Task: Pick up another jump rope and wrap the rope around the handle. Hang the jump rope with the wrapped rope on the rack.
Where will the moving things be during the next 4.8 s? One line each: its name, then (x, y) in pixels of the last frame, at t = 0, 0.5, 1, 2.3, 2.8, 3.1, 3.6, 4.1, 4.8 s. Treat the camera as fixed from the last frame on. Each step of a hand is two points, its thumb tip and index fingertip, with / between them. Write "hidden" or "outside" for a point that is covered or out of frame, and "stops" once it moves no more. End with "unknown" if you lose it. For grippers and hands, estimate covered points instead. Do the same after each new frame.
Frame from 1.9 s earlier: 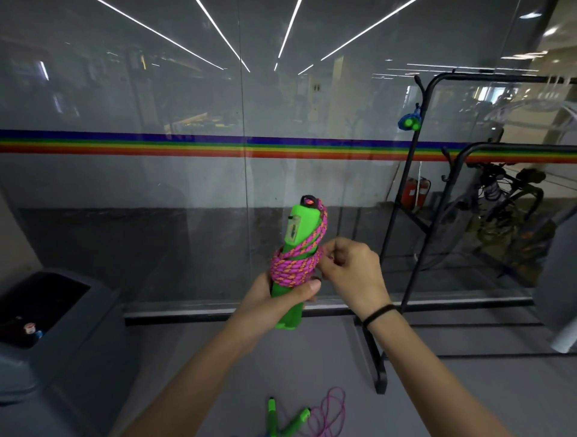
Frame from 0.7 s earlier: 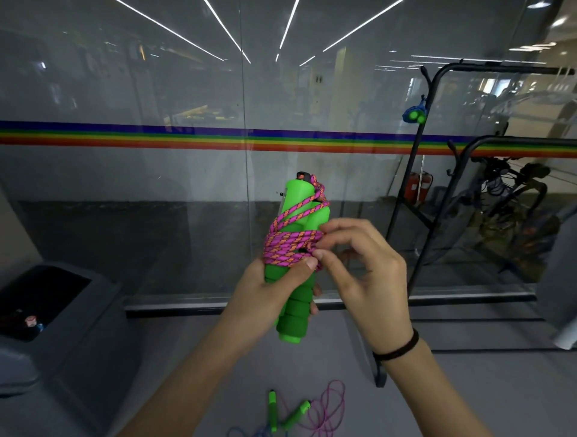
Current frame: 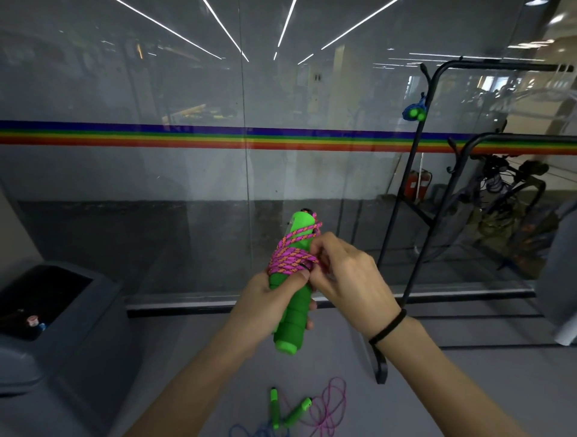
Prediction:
pink jump rope with green handles: (294, 270) (281, 274) (253, 289) (341, 226) (393, 158) (398, 133) (403, 79) (405, 103) (412, 98)
left hand: (311, 270)/(315, 284) (302, 290)/(296, 274) (280, 316)/(275, 305) (344, 244)/(339, 248) unknown
right hand: (310, 264)/(312, 255) (301, 283)/(306, 272) (295, 268)/(298, 271) (342, 220)/(350, 218) (386, 151)/(389, 151) (396, 120)/(397, 119) (420, 49)/(418, 47) (426, 80)/(425, 80) (435, 72)/(432, 76)

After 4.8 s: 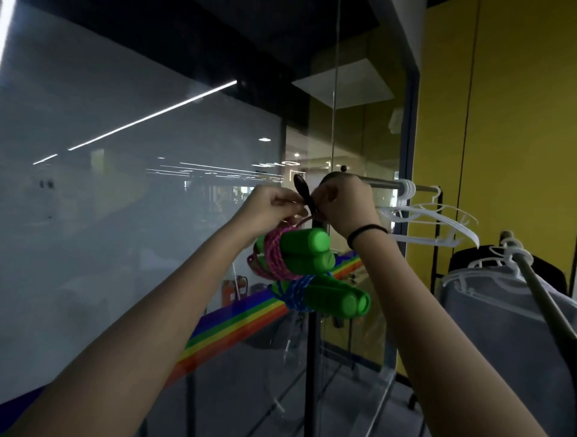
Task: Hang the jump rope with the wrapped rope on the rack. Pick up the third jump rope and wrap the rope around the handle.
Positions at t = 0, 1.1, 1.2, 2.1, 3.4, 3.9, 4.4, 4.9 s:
left hand: (296, 210)/(301, 202) outside unknown
right hand: (321, 193)/(314, 199) outside unknown

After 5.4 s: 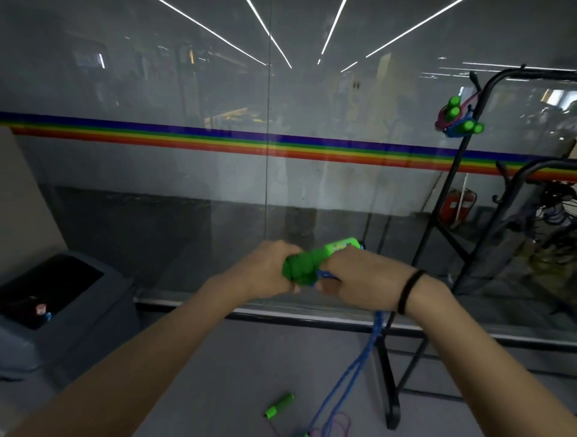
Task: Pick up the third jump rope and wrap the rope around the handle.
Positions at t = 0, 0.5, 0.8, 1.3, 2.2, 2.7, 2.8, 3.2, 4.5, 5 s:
blue jump rope with green handles: (317, 262) (328, 236) (321, 229) (345, 270) (335, 285) (326, 225) (318, 228) (329, 288) (342, 322) (326, 245)
left hand: (299, 290)/(304, 273) (320, 274)/(325, 253) (316, 259)/(313, 244) (325, 293)/(331, 270) (310, 293)/(337, 262) (317, 255)/(316, 225) (316, 251)/(307, 225) (313, 312)/(324, 267) (309, 330)/(318, 311) (321, 275)/(321, 260)
right hand: (308, 278)/(319, 283) (332, 249)/(341, 267) (325, 270)/(345, 285) (335, 243)/(350, 255) (326, 276)/(351, 265) (341, 244)/(336, 266) (329, 249)/(328, 269) (321, 271)/(324, 271) (323, 294)/(334, 293) (339, 261)/(341, 284)

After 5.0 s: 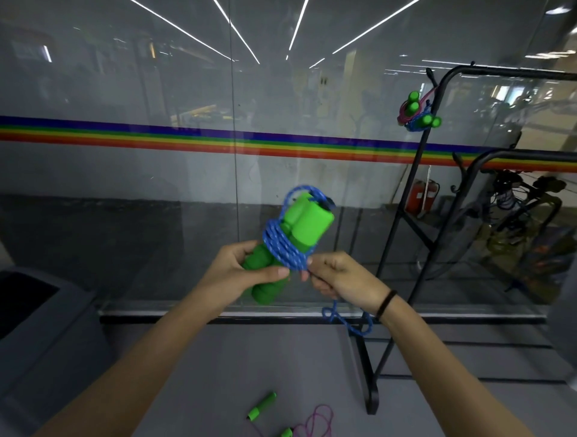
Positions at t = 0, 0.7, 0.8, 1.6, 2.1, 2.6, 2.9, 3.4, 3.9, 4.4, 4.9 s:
blue jump rope with green handles: (288, 245) (292, 253) (299, 258) (316, 305) (295, 252) (296, 252) (288, 258) (275, 256) (290, 237) (288, 249) (286, 249)
left hand: (286, 276)/(286, 260) (293, 279)/(276, 269) (299, 281)/(282, 265) (297, 347)/(308, 318) (308, 279)/(305, 270) (322, 272)/(286, 237) (316, 268)/(305, 262) (290, 273)/(279, 275) (308, 253)/(304, 243) (308, 265)/(303, 253) (308, 261)/(306, 254)
right hand: (305, 259)/(308, 283) (306, 282)/(318, 293) (308, 284)/(315, 290) (304, 256)/(307, 263) (311, 264)/(321, 288) (318, 257)/(321, 268) (312, 261)/(315, 277) (318, 270)/(321, 291) (339, 232)/(329, 223) (324, 235)/(298, 214) (310, 252)/(306, 241)

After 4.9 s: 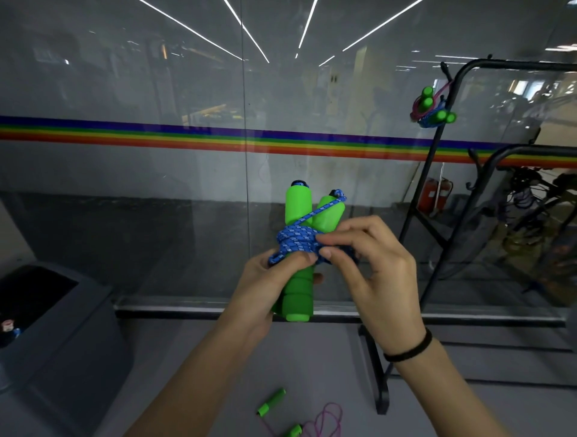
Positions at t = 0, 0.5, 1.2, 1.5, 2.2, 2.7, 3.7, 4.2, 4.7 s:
blue jump rope with green handles: (300, 242) (303, 247) (308, 249) (308, 251) (316, 250) (309, 247) (309, 254) (301, 258) (295, 279)
left hand: (322, 255)/(320, 248) (320, 262)/(323, 255) (323, 266)/(325, 254) (329, 267)/(323, 258) (328, 264)/(331, 265) (326, 257)/(332, 264) (321, 264)/(318, 285) (319, 275)/(314, 266) (316, 305)/(309, 274)
right hand: (325, 246)/(320, 235) (324, 249)/(322, 243) (327, 253)/(331, 244) (323, 262)/(327, 251) (336, 252)/(344, 253) (324, 266)/(329, 259) (322, 264)/(323, 252) (319, 266)/(317, 263) (337, 255)/(335, 248)

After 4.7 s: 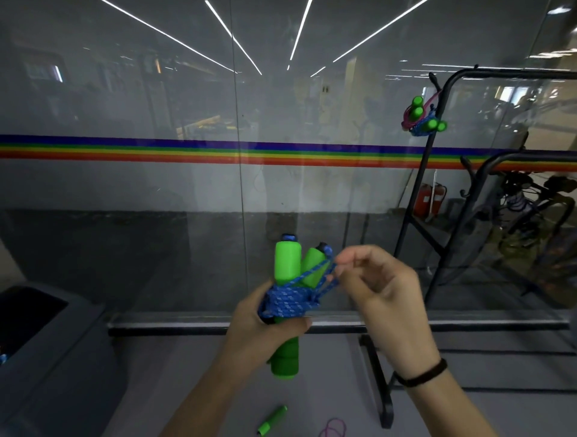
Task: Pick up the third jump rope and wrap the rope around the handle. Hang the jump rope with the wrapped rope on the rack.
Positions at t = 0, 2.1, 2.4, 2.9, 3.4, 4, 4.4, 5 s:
blue jump rope with green handles: (291, 300) hidden hidden hidden hidden (438, 190) (441, 201) (441, 208)

